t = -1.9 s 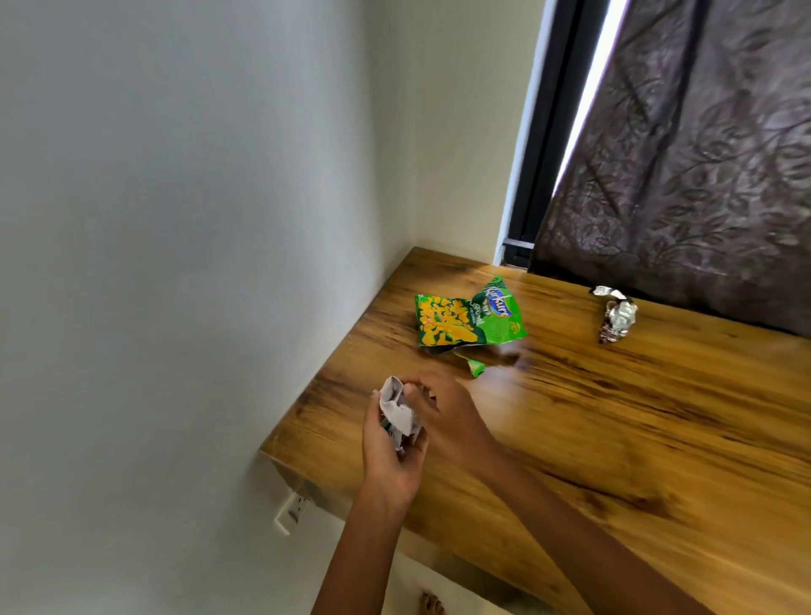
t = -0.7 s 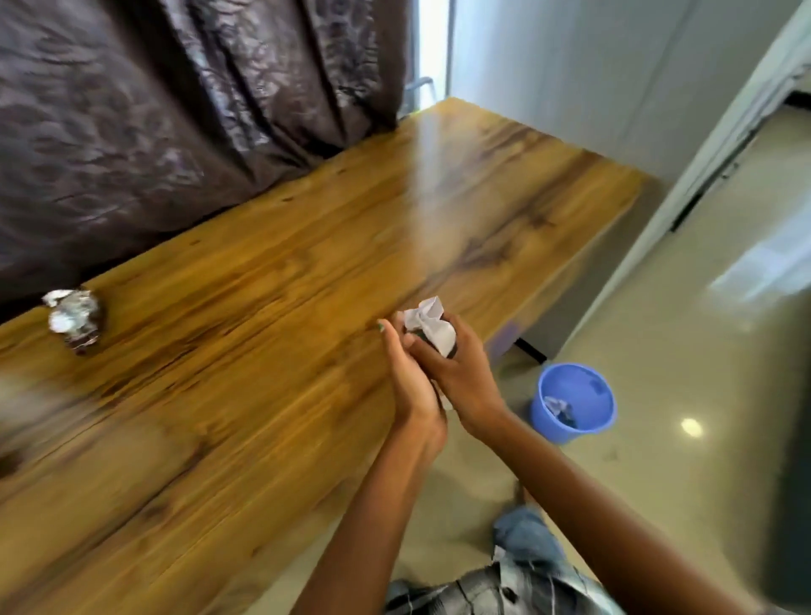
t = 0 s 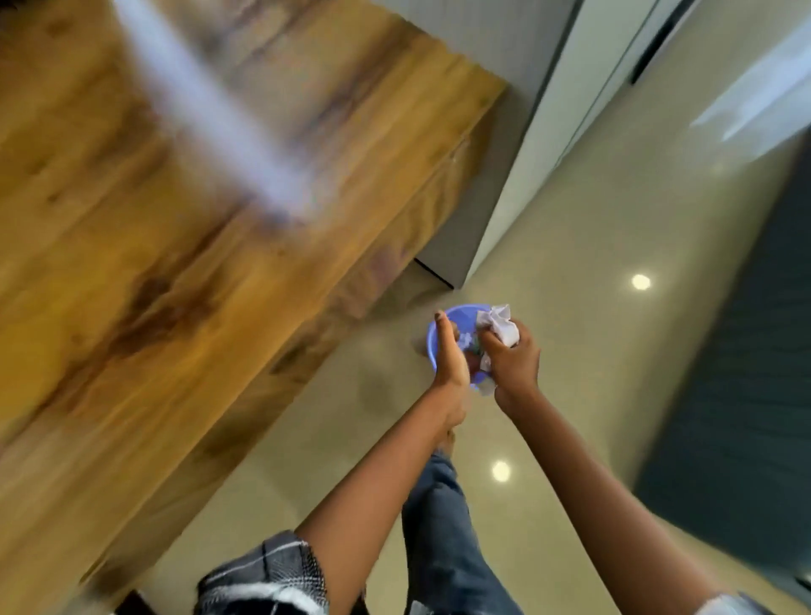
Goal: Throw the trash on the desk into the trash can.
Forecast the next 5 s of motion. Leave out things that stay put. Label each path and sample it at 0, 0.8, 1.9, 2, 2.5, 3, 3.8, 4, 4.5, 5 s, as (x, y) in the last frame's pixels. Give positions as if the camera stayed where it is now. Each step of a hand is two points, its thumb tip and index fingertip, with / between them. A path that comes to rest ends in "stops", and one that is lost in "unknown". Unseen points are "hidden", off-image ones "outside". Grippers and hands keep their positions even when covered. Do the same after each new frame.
crumpled white paper scraps: (498, 330) (459, 344) stops
left hand: (444, 311)/(484, 318) (446, 316)/(452, 333) outside/(7, 468) outside outside outside outside outside outside outside
right hand: (483, 333)/(487, 326) (481, 338)/(488, 333) (162, 429)/(135, 410) outside outside outside outside outside outside outside

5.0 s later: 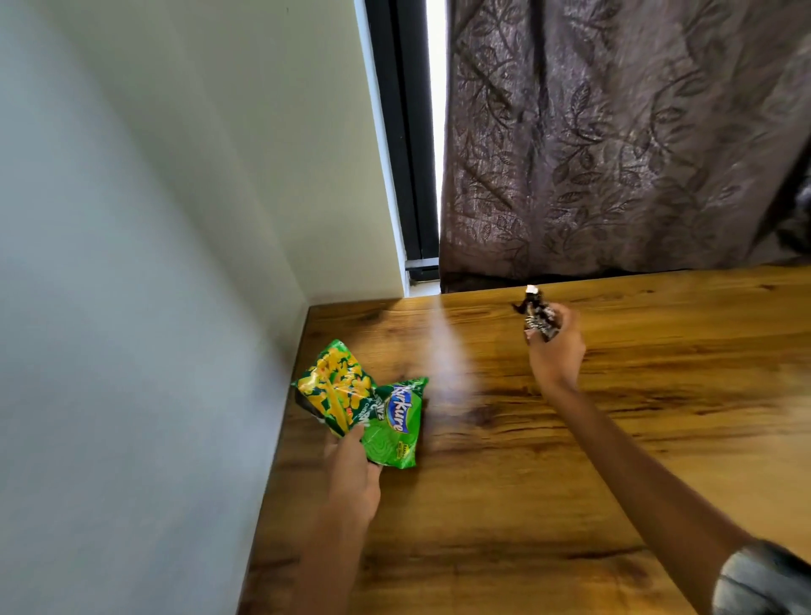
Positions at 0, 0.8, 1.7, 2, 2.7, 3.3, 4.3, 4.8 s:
green snack packet: (362, 406) (410, 364) (685, 454) outside outside outside outside outside
silver and brown foil wrapper: (540, 316) (400, 390) (693, 545) outside hidden hidden outside outside
left hand: (370, 425)/(356, 403) (380, 410)/(425, 397) (698, 524)/(650, 449) outside outside outside outside outside
right hand: (534, 330)/(553, 304) (402, 440)/(386, 404) (752, 472)/(804, 443) outside outside outside outside outside

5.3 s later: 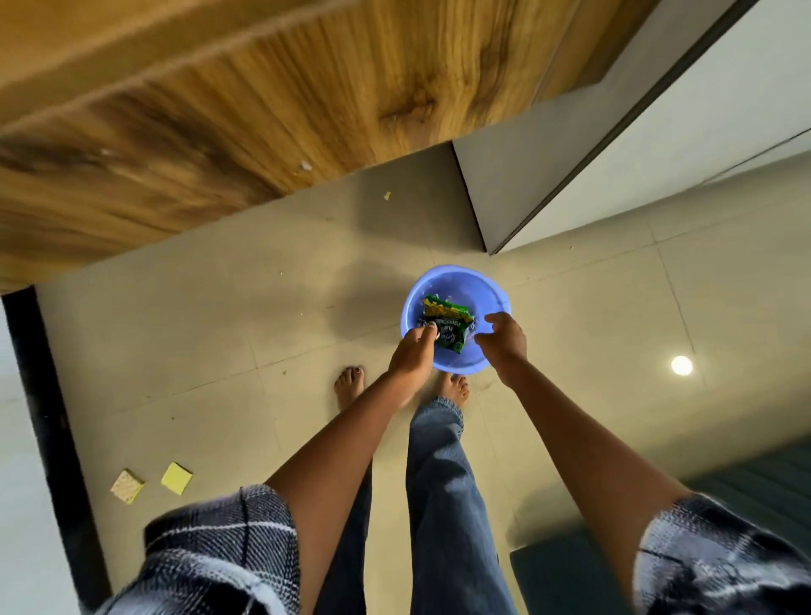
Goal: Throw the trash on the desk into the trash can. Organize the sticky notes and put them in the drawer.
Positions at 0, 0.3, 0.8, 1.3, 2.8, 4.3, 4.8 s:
blue sticky note pad: hidden hidden hidden (266, 542) (266, 542) (258, 540) (228, 559)
left hand: (429, 324)/(437, 346) (394, 310)/(410, 320) (201, 399)/(234, 383) outside outside (237, 563)/(237, 560) (220, 562)/(230, 554)
right hand: (484, 338)/(488, 316) (486, 353)/(485, 335) (416, 383)/(403, 398) (218, 549)/(192, 575) outside (261, 537)/(260, 532) (214, 552)/(213, 550)

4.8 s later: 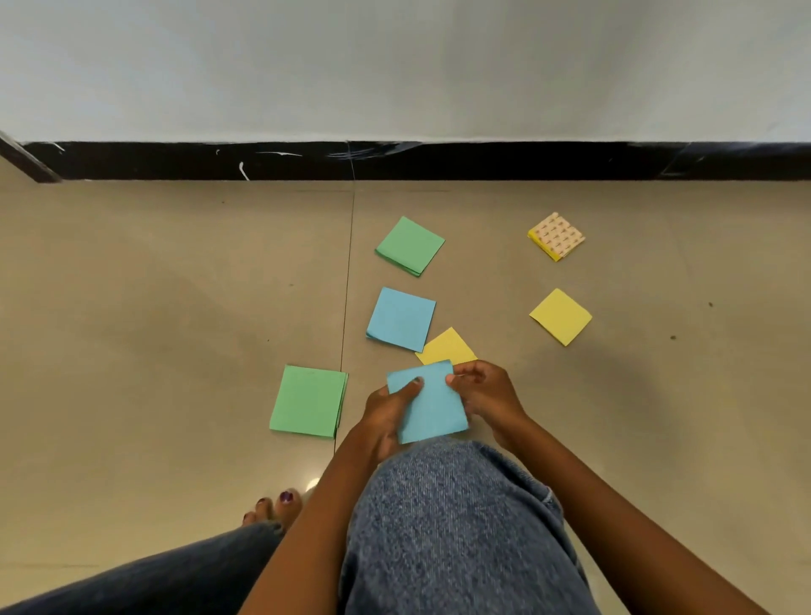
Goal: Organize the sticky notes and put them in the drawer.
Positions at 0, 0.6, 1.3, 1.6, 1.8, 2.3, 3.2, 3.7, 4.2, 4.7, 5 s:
blue sticky note pad: (427, 401) (404, 413) (456, 403) (447, 407) (444, 406) (451, 408) (451, 411) (442, 402) (375, 419) (381, 415) (382, 447)
yellow sticky note: (447, 349) (460, 361) (463, 399) (454, 403) (451, 402) (458, 404) (459, 407) (453, 398) (406, 421) (412, 415) (377, 430)
yellow sticky note: (560, 316) (560, 316) (560, 316) (560, 316) (557, 312) (566, 314) (564, 318) (448, 395) (379, 418) (387, 412) hidden
blue sticky note pad: (400, 318) (400, 318) (400, 318) (400, 318) (400, 318) (400, 318) (400, 318) (400, 318) (400, 318) (379, 352) (378, 406)
left hand: (423, 381)/(419, 389) (400, 392)/(394, 402) (461, 394)/(450, 394) (451, 396)/(439, 397) (446, 396)/(437, 397) (455, 398)/(444, 399) (454, 399)/(443, 400) (431, 373)/(450, 389) (370, 407)/(356, 421) (368, 397)/(360, 409) (363, 389)/(370, 406)
right hand: (448, 376)/(450, 373) (457, 373)/(484, 356) (496, 372)/(507, 359) (537, 335)/(564, 316) (563, 329)/(570, 318) (574, 332)/(567, 330) (582, 332)/(576, 328) (449, 445)/(453, 439) (402, 344)/(406, 324) (405, 368)/(405, 361) (393, 446)/(388, 418)

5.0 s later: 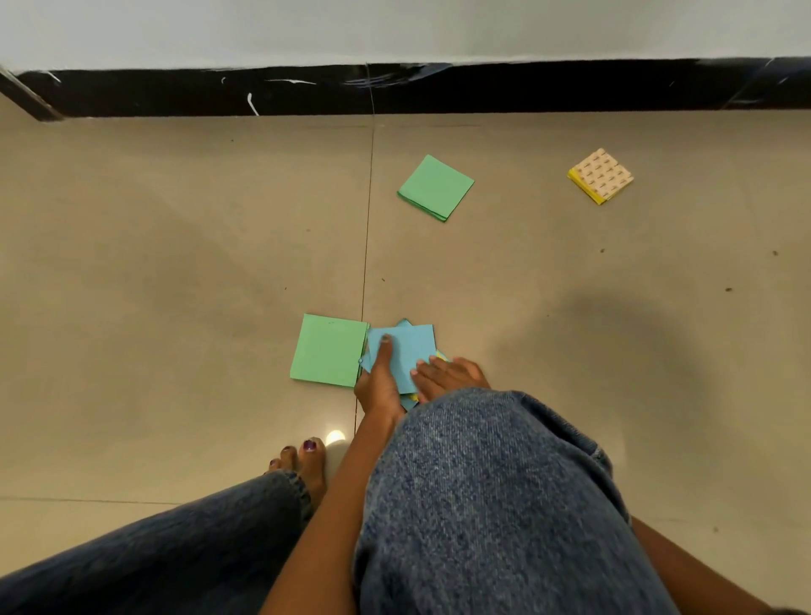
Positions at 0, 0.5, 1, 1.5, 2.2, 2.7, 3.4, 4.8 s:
blue sticky note pad: (407, 397) (308, 413) (335, 411) (454, 374) (448, 386) (449, 388) (449, 388) (478, 385)
yellow sticky note: (401, 380) (336, 405) (361, 404) (467, 366) (461, 381) (463, 382) (462, 383) (490, 382)
blue sticky note pad: (402, 356) (308, 378) (333, 375) (413, 323) (419, 336) (421, 336) (422, 329) (460, 329)
green sticky note pad: (328, 350) (334, 338) (352, 329) (460, 322) (463, 342) (466, 343) (460, 345) (510, 351)
green sticky note pad: (436, 188) (436, 188) (436, 188) (436, 188) (436, 188) (433, 181) (463, 340) (497, 344)
left hand: (387, 338)/(394, 356) (293, 374)/(293, 383) (311, 374)/(316, 392) (435, 314)/(438, 328) (444, 341)/(438, 339) (446, 340)/(441, 341) (441, 319)/(441, 339) (489, 333)/(478, 336)
right hand: (417, 397)/(412, 369) (363, 331)/(364, 307) (380, 335)/(388, 328) (474, 336)/(485, 331) (437, 219)/(442, 195) (457, 195)/(457, 195) (484, 377)/(483, 377) (619, 181)/(621, 179)

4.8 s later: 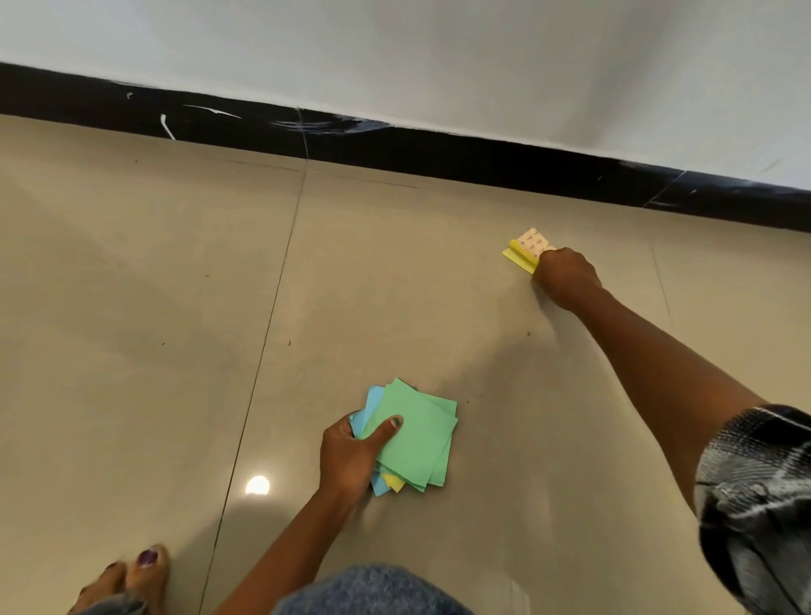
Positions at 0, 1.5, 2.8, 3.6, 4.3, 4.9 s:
blue sticky note pad: (380, 484) (414, 434) hidden hidden hidden hidden
yellow sticky note: (394, 482) (431, 427) hidden hidden hidden hidden
blue sticky note pad: (369, 411) (376, 355) hidden hidden hidden hidden
green sticky note pad: (423, 441) (433, 377) hidden hidden hidden hidden
green sticky note pad: (409, 431) (437, 365) hidden hidden hidden hidden
patterned yellow sticky note pad: (530, 250) (423, 348) hidden hidden hidden hidden
left hand: (400, 420)/(388, 421) (411, 364)/(405, 357) unknown
right hand: (549, 264)/(551, 261) (439, 370)/(460, 359) unknown

